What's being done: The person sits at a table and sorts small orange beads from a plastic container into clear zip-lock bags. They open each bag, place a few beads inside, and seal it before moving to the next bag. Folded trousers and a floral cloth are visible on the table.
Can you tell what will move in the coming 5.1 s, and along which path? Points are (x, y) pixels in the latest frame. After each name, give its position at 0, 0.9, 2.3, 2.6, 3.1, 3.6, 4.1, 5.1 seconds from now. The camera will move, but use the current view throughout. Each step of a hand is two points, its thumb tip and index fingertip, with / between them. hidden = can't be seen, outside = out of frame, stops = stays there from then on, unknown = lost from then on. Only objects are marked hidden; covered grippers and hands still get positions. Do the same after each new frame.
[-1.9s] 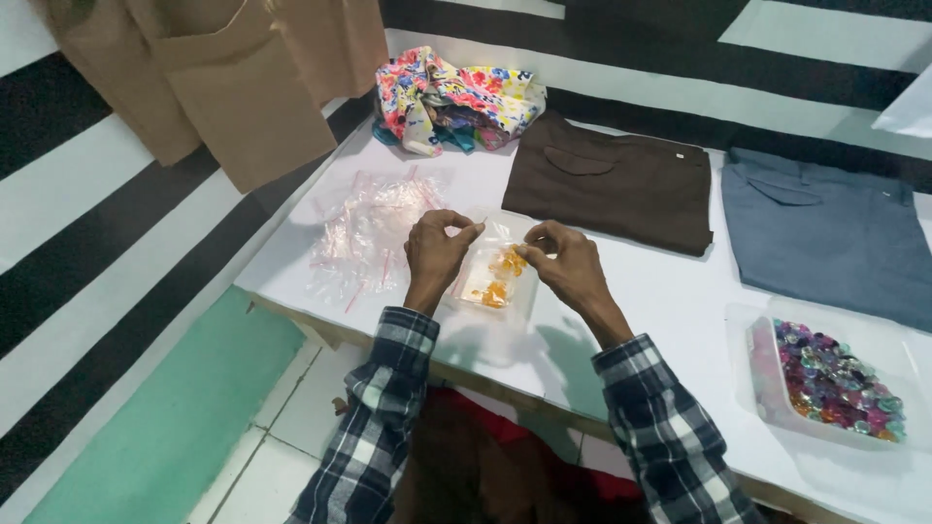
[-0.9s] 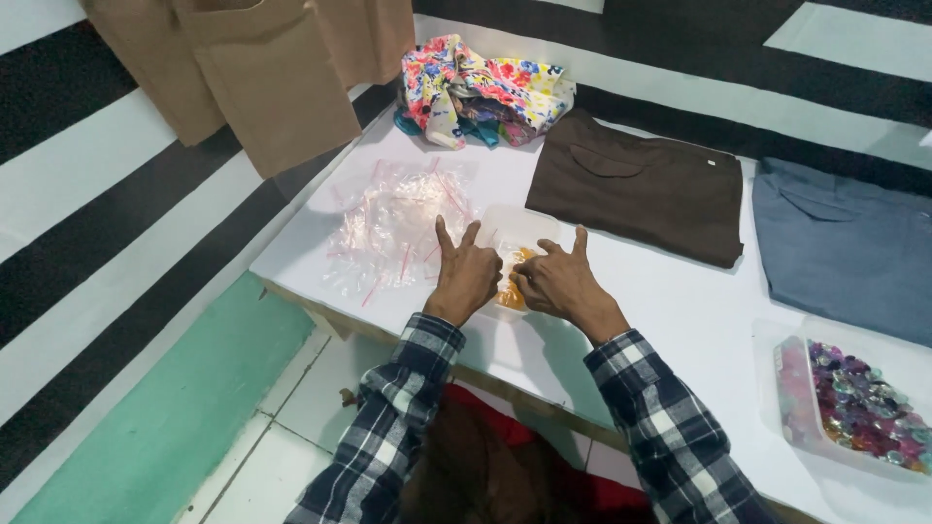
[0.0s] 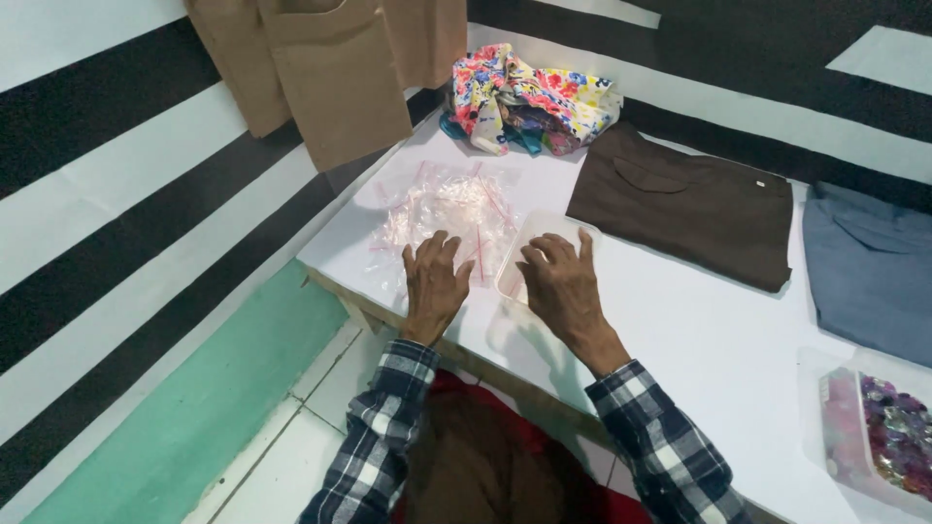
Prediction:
empty clear zip bag: hidden (450, 274) (754, 350) (766, 348) (744, 347) (754, 359) (739, 345) (747, 379)
left hand: (471, 262)/(459, 239) (450, 264)/(450, 256) (769, 335)/(753, 304) (783, 361)/(758, 342) (742, 359)/(731, 350) (743, 381)/(747, 362) (742, 376)/(738, 334) (735, 367)/(765, 356)
right hand: (522, 263)/(522, 253) (449, 279)/(448, 264) (772, 368)/(768, 366) (770, 378)/(760, 370) (772, 352)/(761, 350) (771, 358)/(773, 337) (751, 357)/(766, 313) (750, 387)/(740, 375)

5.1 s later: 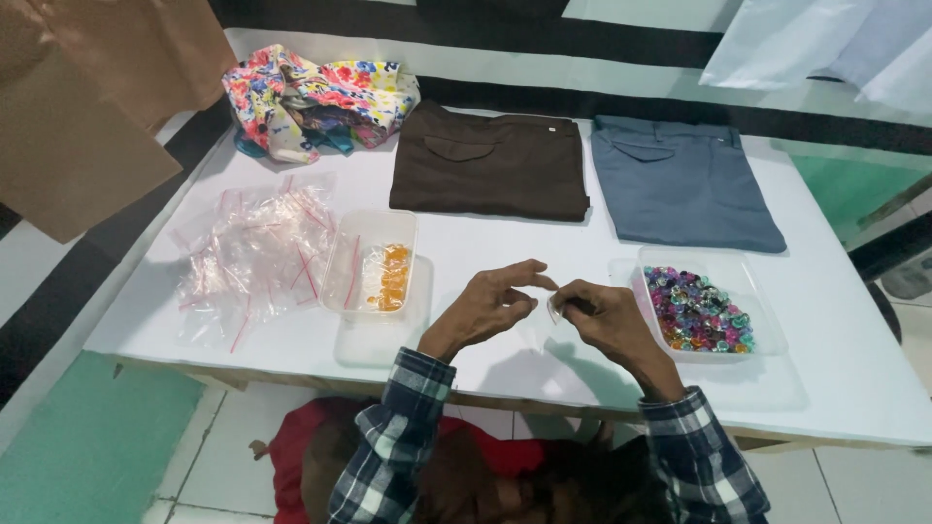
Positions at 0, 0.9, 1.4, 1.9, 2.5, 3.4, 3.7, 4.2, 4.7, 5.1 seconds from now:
empty clear zip bag: (553, 307) (558, 319) (570, 307) (552, 293) (583, 306) (597, 312) (597, 311) (593, 311) (596, 305) (600, 304)
pair of orange beads: hidden hidden hidden hidden hidden hidden hidden (702, 289) (693, 301) (687, 303)
left hand: (533, 303)/(556, 283) (547, 323)/(553, 317) (563, 305)/(572, 299) (546, 287)/(552, 286) (577, 311)/(582, 308) (591, 321)/(594, 318) (592, 320)/(596, 317) (585, 319)/(588, 318) (590, 313)/(595, 310) (593, 313)/(597, 306)
right hand: (564, 312)/(553, 304) (574, 331)/(564, 320) (580, 318)/(574, 308) (693, 300)/(689, 284) (696, 307)/(684, 288) (720, 304)/(707, 292) (699, 309)/(690, 298) (706, 298)/(698, 287) (693, 304)/(689, 291) (691, 309)/(682, 299)

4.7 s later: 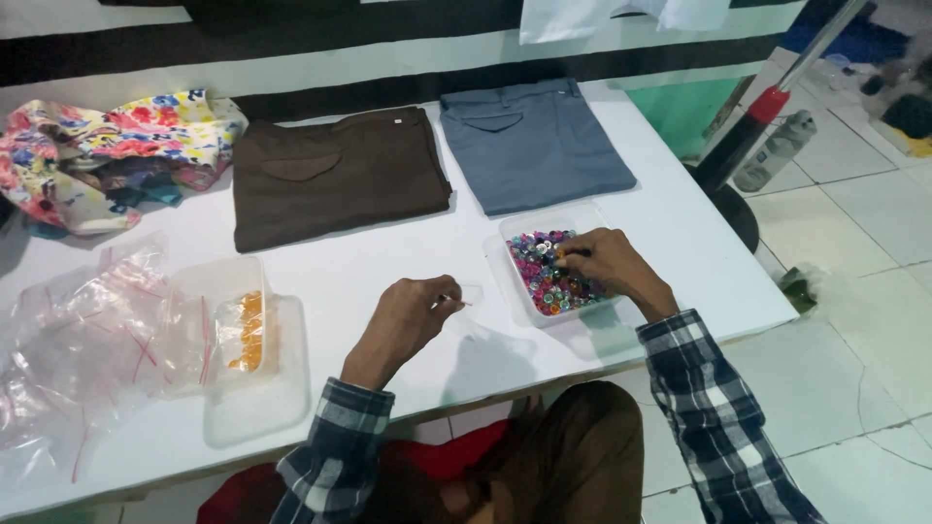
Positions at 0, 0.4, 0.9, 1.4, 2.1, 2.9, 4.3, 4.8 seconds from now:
empty clear zip bag: (466, 295) (470, 293) (441, 308) (452, 304) (400, 322) (341, 342) stops
pair of orange beads: (559, 261) (556, 263) (549, 259) (542, 263) (467, 268) hidden hidden (417, 307)
left hand: (457, 308)/(462, 303) (460, 306)/(465, 297) (403, 329)/(413, 323) (434, 314)/(437, 296) (439, 294)/(445, 282) (424, 305)/(424, 284) (456, 288)/(462, 275) (544, 267)/(551, 267)
right hand: (559, 264)/(555, 252) (561, 269)/(552, 260) (553, 265)/(548, 253) (544, 263)/(543, 252) (468, 275)/(463, 267) (438, 299)/(434, 300) (472, 295)/(466, 277) (581, 257)/(580, 255)

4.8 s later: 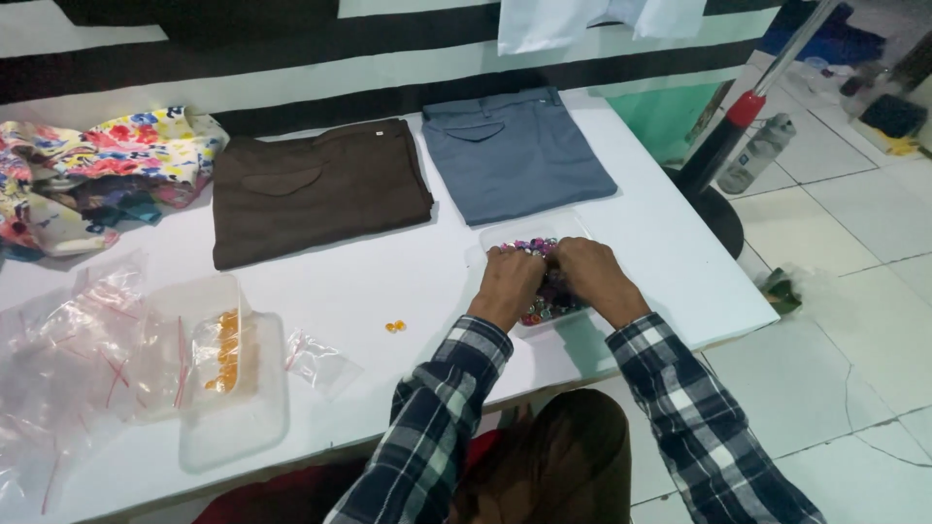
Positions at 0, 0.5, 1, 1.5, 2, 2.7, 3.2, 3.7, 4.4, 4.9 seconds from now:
small bunch of orange beads: hidden hidden hidden hidden hidden hidden (532, 254) (542, 257) (426, 293) (366, 330)
left hand: (525, 277)/(532, 277) (531, 266)/(540, 249) (537, 266)/(545, 247) (529, 257)/(541, 246) (529, 265)/(542, 251) (548, 262)/(552, 244) (535, 261)/(539, 246) (536, 271)/(542, 252) (429, 301)/(425, 286) (364, 337)/(364, 324)
right hand: (560, 267)/(560, 265) (564, 280)/(548, 271) (560, 266)/(555, 252) (572, 270)/(553, 263) (554, 254)/(547, 247) (550, 252)/(549, 249) (565, 278)/(558, 273) (552, 252)/(544, 247) (434, 293)/(434, 285) (389, 334)/(390, 327)

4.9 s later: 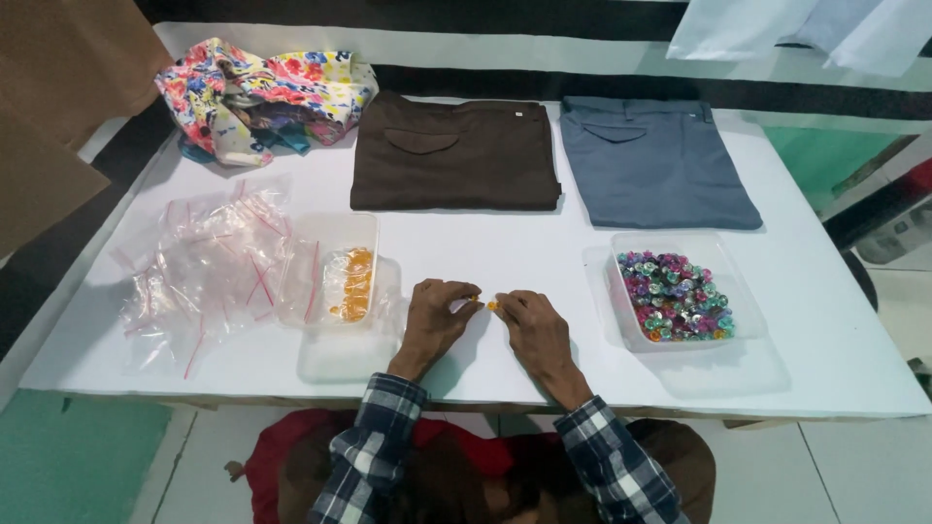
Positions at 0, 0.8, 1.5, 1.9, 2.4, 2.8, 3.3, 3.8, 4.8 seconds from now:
small bunch of orange beads: (478, 298) (491, 310) stops
left hand: (475, 305)/(478, 292) (484, 316)/(487, 305) (492, 309)/(489, 291) (528, 286)/(526, 271) (593, 275)/(596, 264) (637, 293)/(660, 287) (630, 295)/(652, 282) (634, 292)/(657, 285) (633, 275)/(649, 264)
right hand: (499, 309)/(500, 302) (501, 315)/(503, 292) (522, 316)/(522, 290) (683, 282)/(673, 267) (646, 286)/(634, 269) (693, 296)/(675, 287) (694, 310)/(691, 298) (698, 272)/(687, 254) (709, 279)/(698, 260)

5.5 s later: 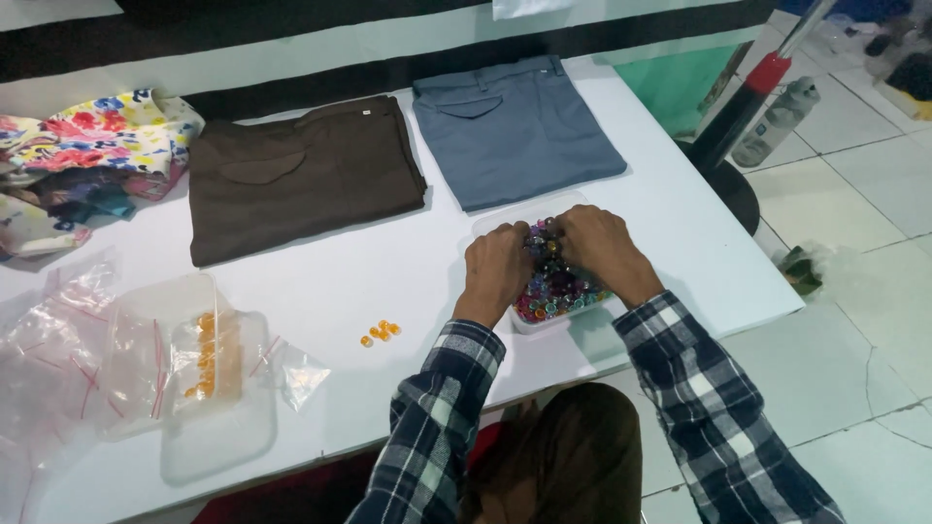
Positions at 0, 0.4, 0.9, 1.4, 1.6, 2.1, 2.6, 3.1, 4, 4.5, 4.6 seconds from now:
few orange beads: hidden hidden hidden hidden hidden (534, 245) (534, 245) (522, 248) (381, 345) (395, 344) (395, 344)
left hand: (519, 255)/(524, 239) (520, 257)/(524, 238) (532, 253)/(536, 235) (531, 255)/(536, 238) (531, 253)/(535, 239) (535, 252)/(541, 233) (538, 255)/(542, 237) (524, 256)/(520, 244) (381, 353)/(381, 339) (348, 360)/(348, 342) (349, 362)/(352, 340)
right hand: (565, 239)/(563, 237) (559, 251)/(553, 241) (547, 240)/(539, 240) (582, 262)/(580, 250) (568, 259)/(570, 247) (546, 247)/(539, 238) (544, 246)/(532, 239) (529, 245)/(513, 232) (392, 354)/(378, 334) (411, 339)/(406, 320) (409, 342)/(406, 320)

